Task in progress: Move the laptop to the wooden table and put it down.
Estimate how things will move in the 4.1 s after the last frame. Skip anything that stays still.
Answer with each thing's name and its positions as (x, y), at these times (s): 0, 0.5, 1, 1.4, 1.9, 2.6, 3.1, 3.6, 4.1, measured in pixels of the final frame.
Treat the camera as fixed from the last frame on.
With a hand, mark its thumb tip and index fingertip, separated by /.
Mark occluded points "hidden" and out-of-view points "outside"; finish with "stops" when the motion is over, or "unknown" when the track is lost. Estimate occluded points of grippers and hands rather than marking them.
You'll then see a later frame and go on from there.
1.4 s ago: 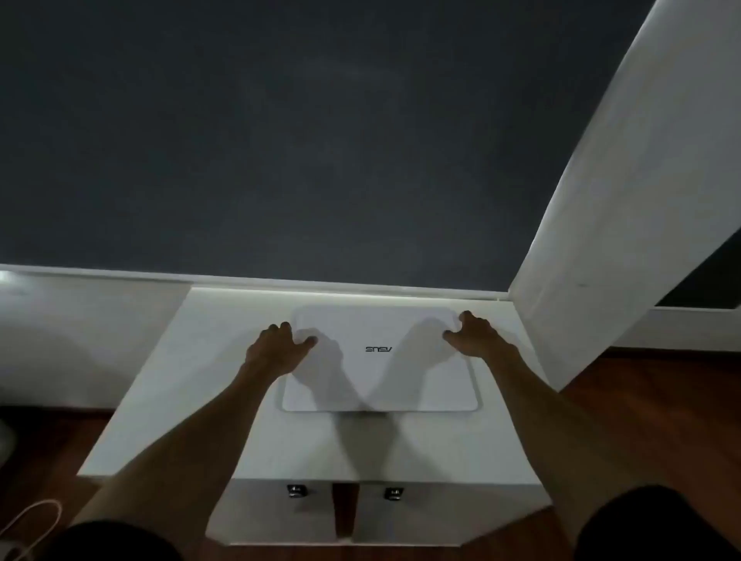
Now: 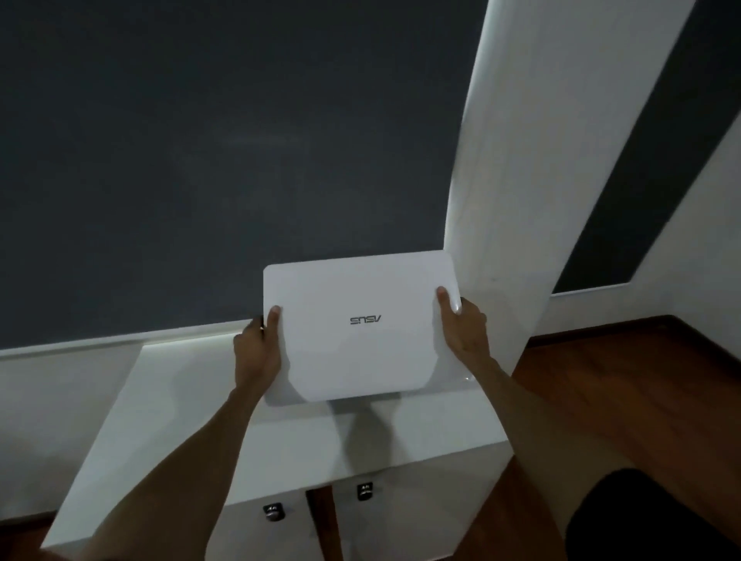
white ASUS laptop: (365, 327) (560, 336) outside outside outside outside outside outside outside
left hand: (272, 309)/(276, 336) (462, 276)/(452, 303) outside outside outside outside outside outside outside
right hand: (443, 287)/(445, 305) (700, 326)/(667, 345) outside unknown

